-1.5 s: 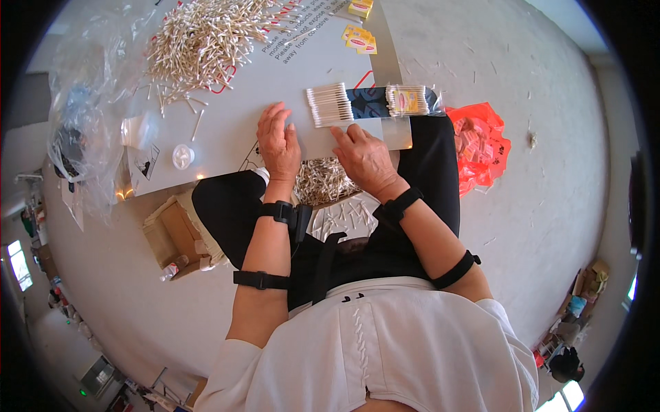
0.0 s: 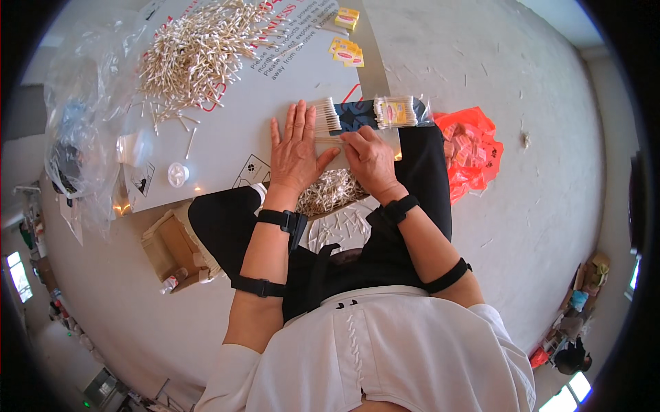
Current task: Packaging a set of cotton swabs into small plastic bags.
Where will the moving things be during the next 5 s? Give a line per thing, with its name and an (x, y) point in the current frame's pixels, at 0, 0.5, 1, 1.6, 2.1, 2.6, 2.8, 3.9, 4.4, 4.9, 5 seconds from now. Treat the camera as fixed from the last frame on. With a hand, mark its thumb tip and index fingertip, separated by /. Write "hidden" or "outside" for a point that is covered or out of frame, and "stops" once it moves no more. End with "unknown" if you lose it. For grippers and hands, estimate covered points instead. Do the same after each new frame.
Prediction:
right hand: (348, 146)/(345, 138) (346, 138)/(343, 128) (346, 131)/(343, 122) (347, 130)/(342, 123) (344, 121)/(339, 117) (342, 115)/(335, 110) (340, 116)/(336, 112) (343, 139)/(338, 109) (340, 113)/(339, 95) (342, 138)/(333, 110) (342, 137)/(333, 110)

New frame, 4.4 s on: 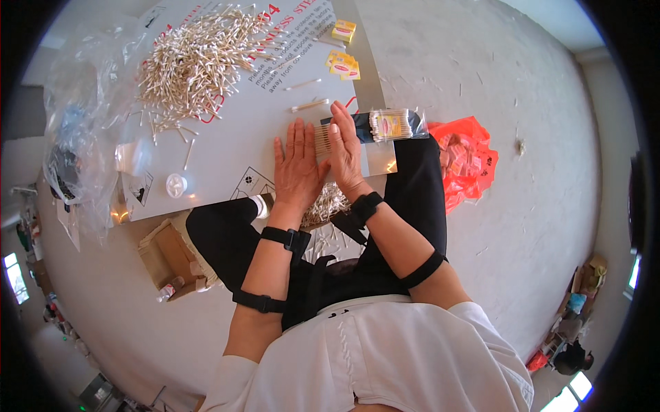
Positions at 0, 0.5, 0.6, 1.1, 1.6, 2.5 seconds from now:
row of aligned cotton swabs: (322, 139) (325, 139) (325, 138) (346, 133) (367, 129) (367, 127)
right hand: (337, 126)/(336, 107) (339, 150)/(330, 122) (339, 149)/(330, 123) unknown

